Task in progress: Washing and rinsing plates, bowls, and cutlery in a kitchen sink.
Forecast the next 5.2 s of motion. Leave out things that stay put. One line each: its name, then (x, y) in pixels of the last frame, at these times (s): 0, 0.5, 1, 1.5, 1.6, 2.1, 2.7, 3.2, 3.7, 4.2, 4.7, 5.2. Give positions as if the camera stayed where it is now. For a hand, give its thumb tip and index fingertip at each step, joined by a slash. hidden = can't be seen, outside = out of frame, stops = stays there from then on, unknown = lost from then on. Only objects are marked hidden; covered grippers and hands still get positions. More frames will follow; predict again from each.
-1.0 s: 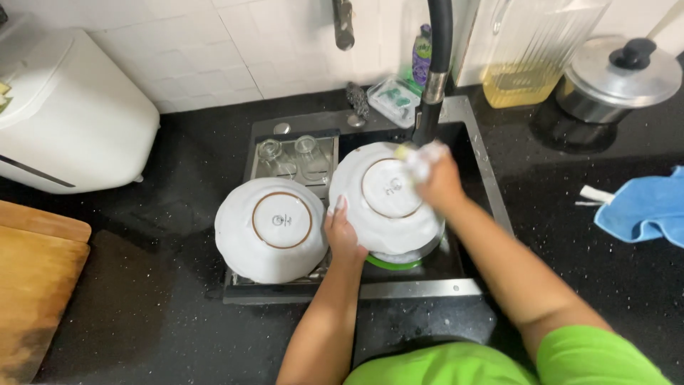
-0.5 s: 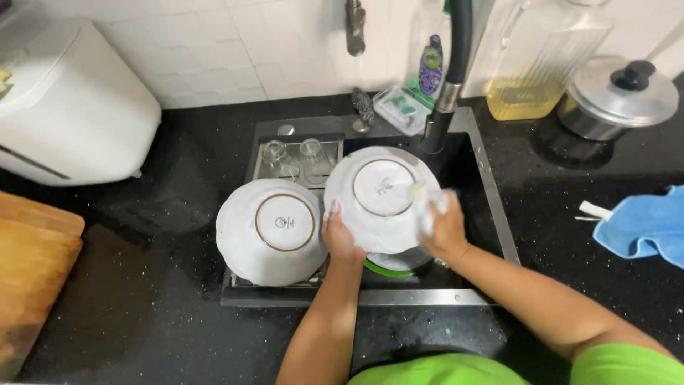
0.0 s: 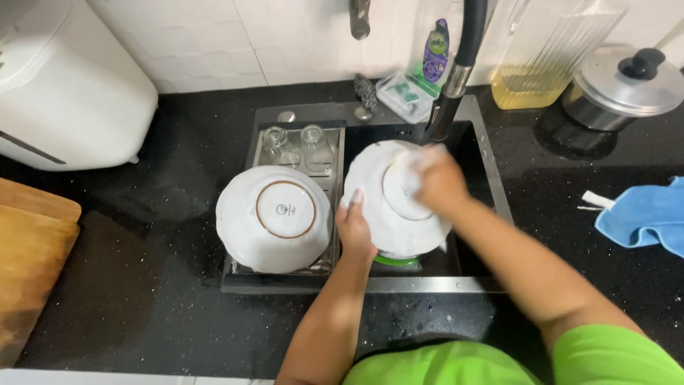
white deep plate with black floral pattern: (398, 199) (400, 197) (414, 206) (412, 209) (412, 207) (408, 200) (403, 196) (409, 207) (413, 209) (405, 225) (426, 200) (416, 191)
yellow soapy sponge: (406, 171) (400, 211) (390, 202) (428, 94) (418, 94) (416, 112) stops
left hand: (358, 192)/(361, 188) (362, 192)/(365, 185) (370, 200)/(376, 190) (372, 196)/(378, 189) (372, 195)/(378, 187) (372, 191)/(375, 185) (373, 186)/(377, 179) (385, 176)/(394, 174) (389, 180)/(400, 180) (407, 191)/(396, 194) (423, 183)/(419, 158) (388, 174)/(375, 166)
right hand: (417, 190)/(412, 164) (414, 230)/(408, 200) (403, 230)/(385, 217) (422, 93)/(433, 82) (414, 90)/(419, 64) (374, 2)/outside (422, 116)/(425, 119) (395, 173)/(391, 163) (399, 170)/(401, 165) (415, 186)/(420, 188) (433, 160)/(435, 172) (437, 154)/(435, 160)

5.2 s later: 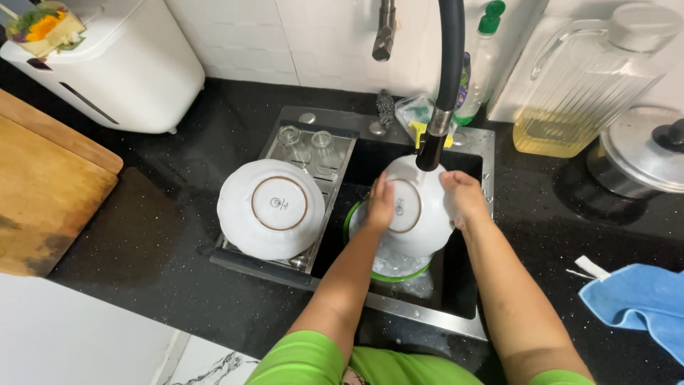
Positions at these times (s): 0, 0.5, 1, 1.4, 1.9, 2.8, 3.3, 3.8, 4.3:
white deep plate with black floral pattern: (415, 206) (412, 210) (405, 223) (412, 214) (415, 204) (403, 208) (409, 207) (401, 208) (394, 209)
left hand: (392, 183)/(383, 173) (375, 195)/(385, 208) (364, 219)/(387, 209) (361, 217)/(385, 206) (371, 205)/(384, 209) (369, 205)/(377, 201) (375, 216)/(376, 206) (362, 202)/(368, 198) (358, 203)/(366, 201)
right hand: (442, 174)/(439, 180) (433, 175)/(430, 181) (410, 233)/(406, 224) (448, 207)/(455, 187) (454, 182)/(457, 160) (422, 188)/(443, 183) (439, 180)/(448, 165) (374, 222)/(369, 191) (382, 237)/(388, 219)

